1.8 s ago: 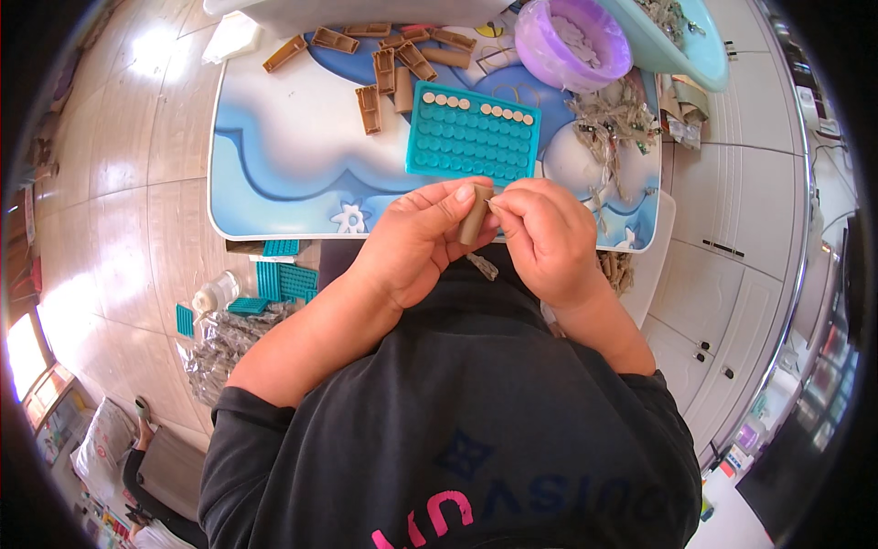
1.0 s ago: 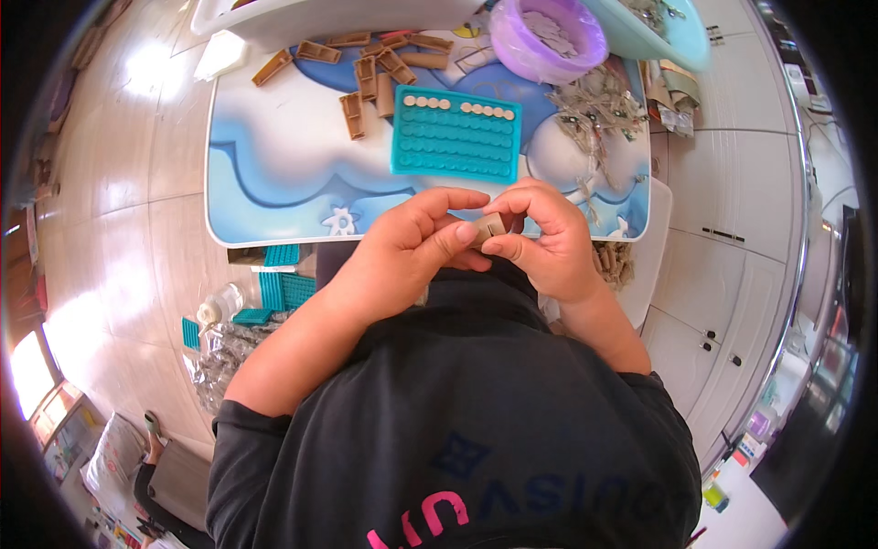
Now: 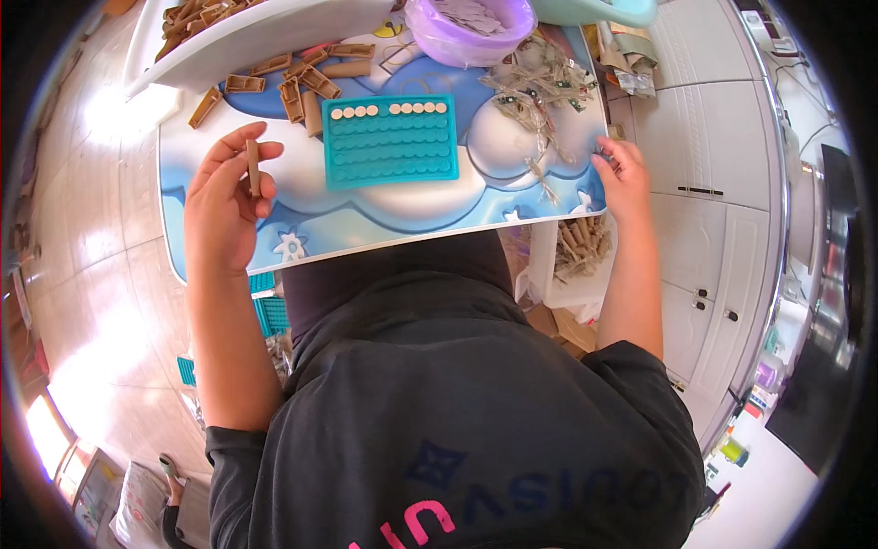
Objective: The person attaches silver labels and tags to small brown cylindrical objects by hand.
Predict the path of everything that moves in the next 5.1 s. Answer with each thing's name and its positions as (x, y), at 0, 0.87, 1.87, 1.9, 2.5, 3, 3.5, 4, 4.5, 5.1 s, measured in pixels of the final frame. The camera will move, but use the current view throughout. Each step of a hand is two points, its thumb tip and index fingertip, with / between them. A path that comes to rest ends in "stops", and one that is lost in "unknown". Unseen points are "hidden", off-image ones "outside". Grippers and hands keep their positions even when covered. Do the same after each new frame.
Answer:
brown plastic half shell: (252, 166) hidden hidden hidden (370, 199) (388, 227) (381, 216) (374, 204) (386, 207) (367, 187)
small circuit board with wire bundle: hidden (606, 116) (469, 200) (464, 200) (410, 194) (426, 181) (398, 216) (368, 193) (379, 191) (360, 177)
left hand: (240, 151)/(259, 128) (379, 188)/(390, 191) (453, 183)/(469, 195) (448, 183)/(463, 195) (397, 184)/(404, 181) (420, 217)/(417, 200) (334, 156)/(368, 154) (322, 155)/(390, 148) (361, 177)/(384, 156) (343, 165)/(359, 141)
right hand: (597, 159)/(602, 142) (616, 128)/(618, 120) (483, 194)/(484, 183) (475, 193)/(474, 181) (425, 202)/(432, 191) (438, 175)/(446, 170) (402, 201)/(411, 193) (383, 181)/(390, 175) (387, 182)/(392, 174) (381, 232)/(391, 216)

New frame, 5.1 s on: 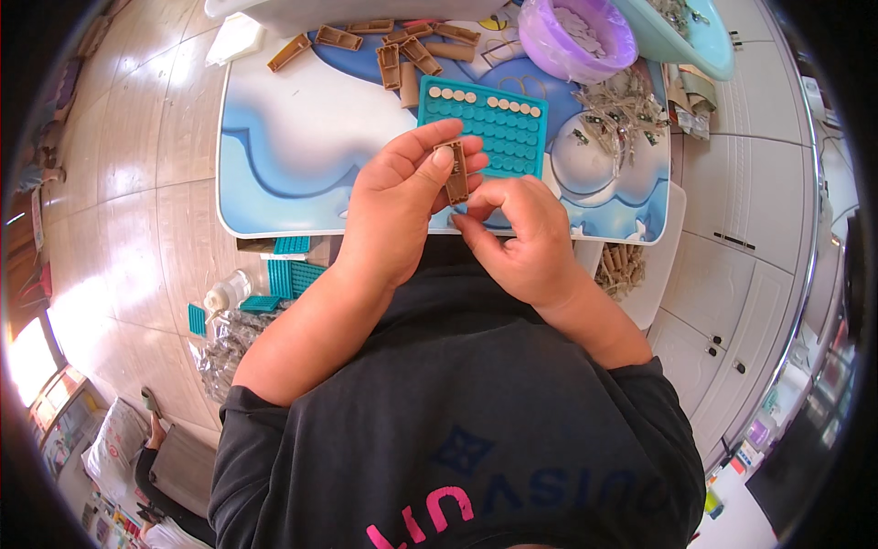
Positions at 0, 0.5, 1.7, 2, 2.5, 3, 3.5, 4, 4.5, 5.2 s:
brown plastic half shell: (454, 172) (450, 163) (449, 177) (437, 188) (440, 171) (441, 172) (442, 168) (442, 170) (442, 167) (427, 177)
small circuit board with wire bundle: (454, 161) (450, 155) (449, 166) (438, 173) (440, 157) (442, 153) (442, 150) (442, 149) (442, 149) (429, 162)
silver button battery: (492, 102) (492, 102) (492, 102) (492, 102) (486, 110) (444, 157) (443, 156) (445, 159) (445, 158) hidden
silver button battery: (471, 97) (471, 97) (471, 97) (471, 97) (471, 97) (471, 97) (464, 122) (445, 152) (444, 151) hidden
silver button battery: (460, 96) (460, 96) (460, 96) (460, 96) (460, 96) (460, 96) (460, 96) (459, 97) (451, 138) hidden
left hand: (442, 144)/(455, 125) (435, 141)/(451, 123) (433, 154)/(452, 143) (425, 161)/(448, 152) (426, 145)/(442, 138) (430, 151)/(444, 140) (431, 147)/(445, 139) (431, 147)/(446, 139) (428, 146)/(446, 138) (417, 148)/(437, 145)
right hand: (463, 219)/(481, 206) (466, 213)/(461, 195) (454, 220)/(452, 196) (489, 177)/(486, 149) (495, 118)/(502, 110) (464, 151)/(474, 140) (473, 131)/(483, 122) (474, 113)/(480, 105) (463, 140)/(473, 131) (454, 140)/(456, 134)

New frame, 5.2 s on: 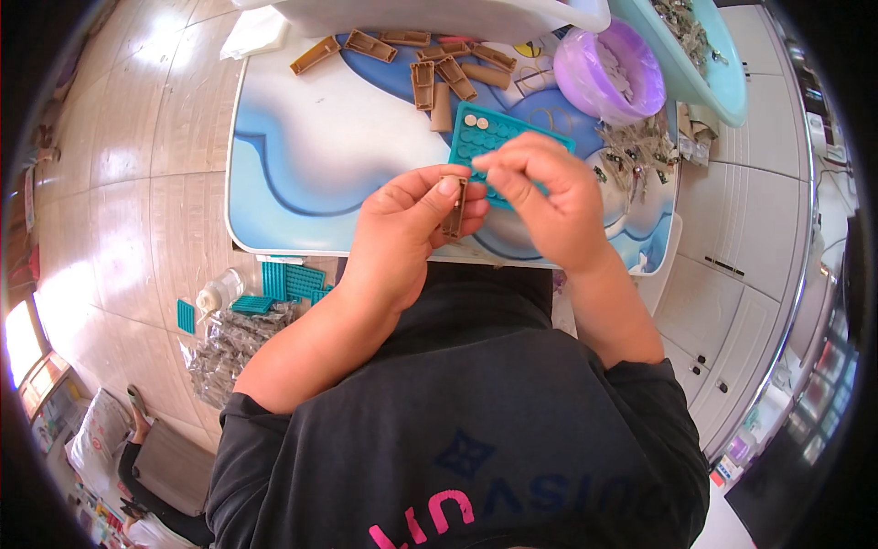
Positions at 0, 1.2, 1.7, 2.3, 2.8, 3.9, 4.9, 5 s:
brown plastic half shell: (454, 206) (472, 219) (481, 226) (479, 192) (485, 194) (490, 196) (462, 175) (475, 176)
small circuit board with wire bundle: (457, 191) hidden hidden (481, 176) (486, 178) (496, 178) (463, 155) (476, 159)
brown plastic half-shell cover: (316, 55) (490, 204) (500, 223) (552, 173) (583, 166) stops
left hand: (448, 176)/(465, 172) (469, 177)/(486, 173) (471, 178)/(502, 176) (446, 152)/(487, 157) (437, 146)/(493, 159) (481, 166)/(498, 154) (454, 156)/(464, 135) (463, 161)/(473, 138)
right hand: (489, 174)/(491, 168) (484, 232)/(478, 192) (494, 247)/(510, 183) (542, 195)/(559, 153) (566, 203)/(586, 169) (579, 174)/(565, 144) (501, 180)/(506, 167) (487, 185)/(493, 175)

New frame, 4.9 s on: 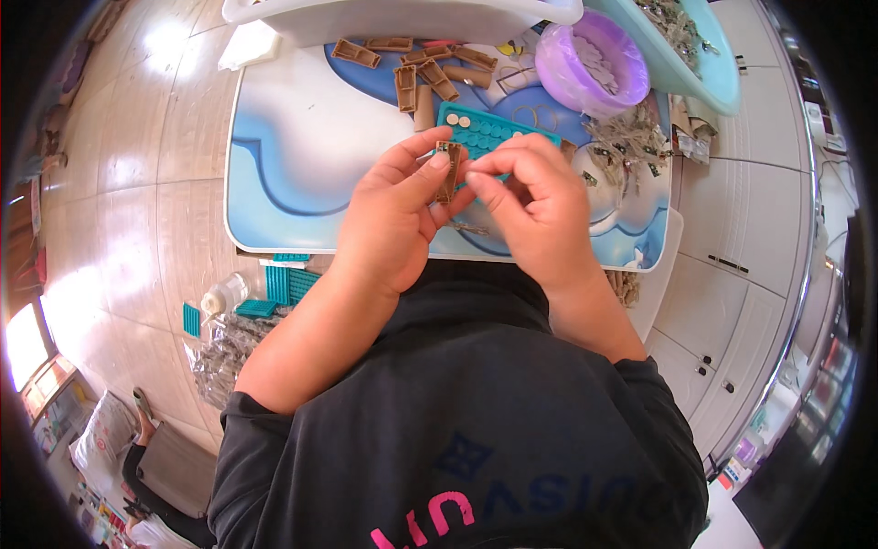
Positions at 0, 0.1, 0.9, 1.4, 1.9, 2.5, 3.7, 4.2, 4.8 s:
brown plastic half shell: (447, 172) (459, 172) (384, 119) hidden hidden hidden hidden hidden hidden
small circuit board with wire bundle: (447, 152) (459, 155) (494, 199) (497, 225) (481, 242) (481, 227) (476, 216) (455, 189) (445, 184)
brown plastic half shell: hidden hidden hidden hidden (437, 47) (475, 223) (470, 230) (457, 206) (442, 199)
left hand: (437, 153)/(448, 134) (445, 157)/(457, 136) (384, 108)/(390, 87) (445, 80)/(422, 57) (443, 63)/(435, 38) (467, 207)/(479, 183) (474, 226)/(484, 197) (446, 187)/(459, 173) (430, 175)/(451, 167)
right hand: (484, 174)/(489, 161) (470, 180)/(475, 170) (501, 209)/(507, 209) (505, 236)/(516, 234) (491, 254)/(499, 251) (488, 237)/(493, 236) (486, 228)/(494, 226) (462, 241)/(488, 207) (487, 133)/(489, 121)

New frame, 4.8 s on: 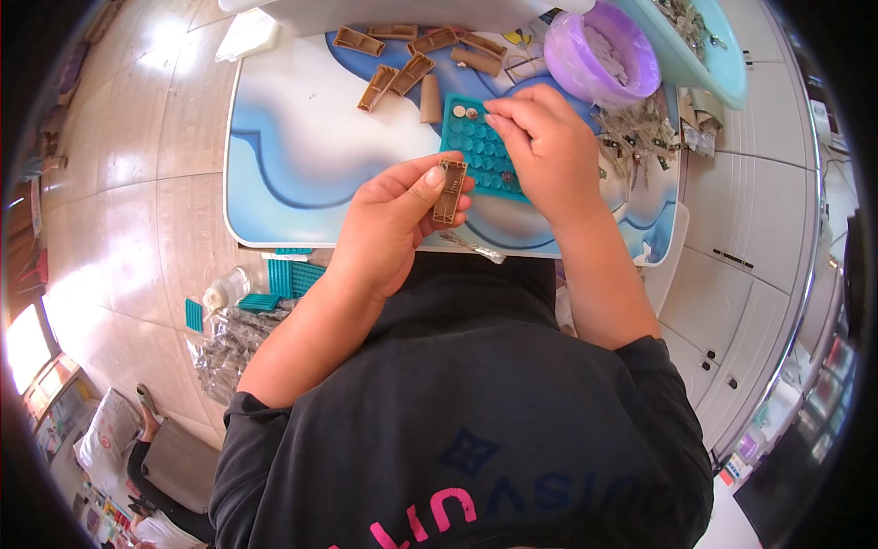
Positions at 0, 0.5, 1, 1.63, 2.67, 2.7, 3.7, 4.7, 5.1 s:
small circuit board with wire bundle: (451, 176) (452, 159) (453, 156) (458, 158) (457, 156) (455, 156) (433, 168) stops
brown plastic half shell: (449, 191) (451, 175) (453, 174) (460, 178) (457, 176) (455, 177) (433, 183) stops
silver button battery: (472, 114) (464, 149) (455, 164) (462, 166) (458, 164) (456, 164) hidden hidden hidden
silver button battery: (458, 110) (458, 110) (458, 110) (458, 110) (464, 132) (460, 139) hidden hidden hidden
silver button battery: (506, 176) (506, 176) (506, 176) (466, 155) (458, 157) (456, 158) hidden hidden hidden
left hand: (436, 167)/(457, 158) (434, 154)/(453, 143) (439, 156)/(454, 145) (444, 159)/(458, 147) (445, 157)/(459, 149) (444, 157)/(459, 149) (421, 154)/(442, 151) stops
right hand: (495, 123)/(496, 111) (473, 156)/(485, 144) (517, 175)/(519, 160) (478, 160)/(490, 152) (476, 138)/(483, 130) (476, 144)/(483, 135) (472, 100)/(478, 85) outside outside

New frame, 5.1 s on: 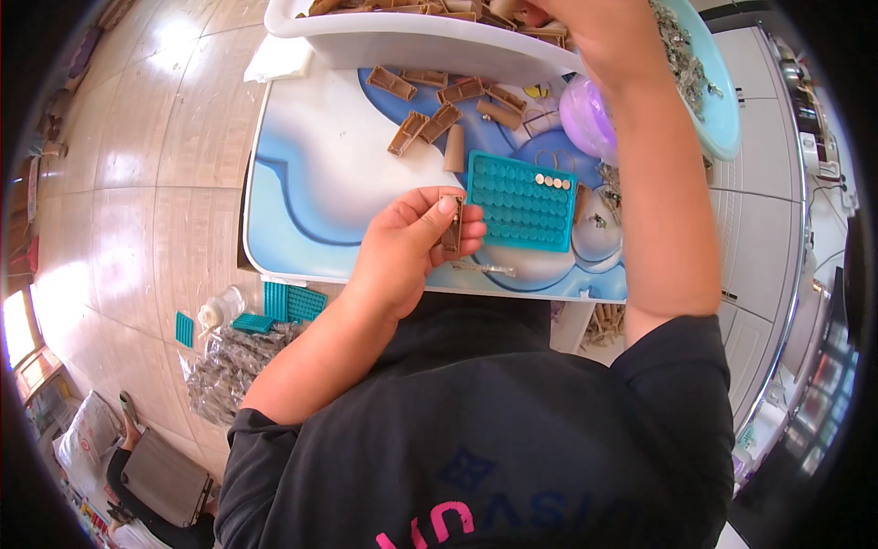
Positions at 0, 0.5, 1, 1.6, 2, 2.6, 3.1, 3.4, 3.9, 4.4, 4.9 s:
small circuit board with wire bundle: (454, 210) (462, 208) (471, 207) (479, 210) (474, 205) (489, 237) hidden hidden hidden hidden hidden
brown plastic half shell: (453, 224) (478, 247) (471, 223) (480, 228) (473, 223) (484, 254) (488, 246) (505, 261) (529, 265) (505, 270) (499, 269)
brown plastic half-shell cover: (538, 16) (498, 223) (520, 285) (479, 297) (525, 311) (498, 259) (500, 250) (510, 255) (534, 258) (510, 267) (505, 267)
left hand: (447, 196)/(463, 194) (478, 208)/(493, 212) (471, 200)/(480, 189) (471, 201)/(481, 189) (464, 195)/(482, 178) (471, 205)/(508, 218) (504, 246)/(509, 219) (506, 273)/(497, 196) (514, 276)/(513, 252) (508, 247)/(526, 235) (504, 239)/(520, 231)
right hand: outside (509, 222)/(504, 179) (518, 323)/(519, 259) (480, 337)/(480, 272) (518, 348)/(524, 272) (502, 288)/(512, 224) (501, 284)/(510, 221) (514, 278)/(519, 226) (545, 273)/(543, 243) (629, 142)/(625, 131) (610, 91)/(608, 81)

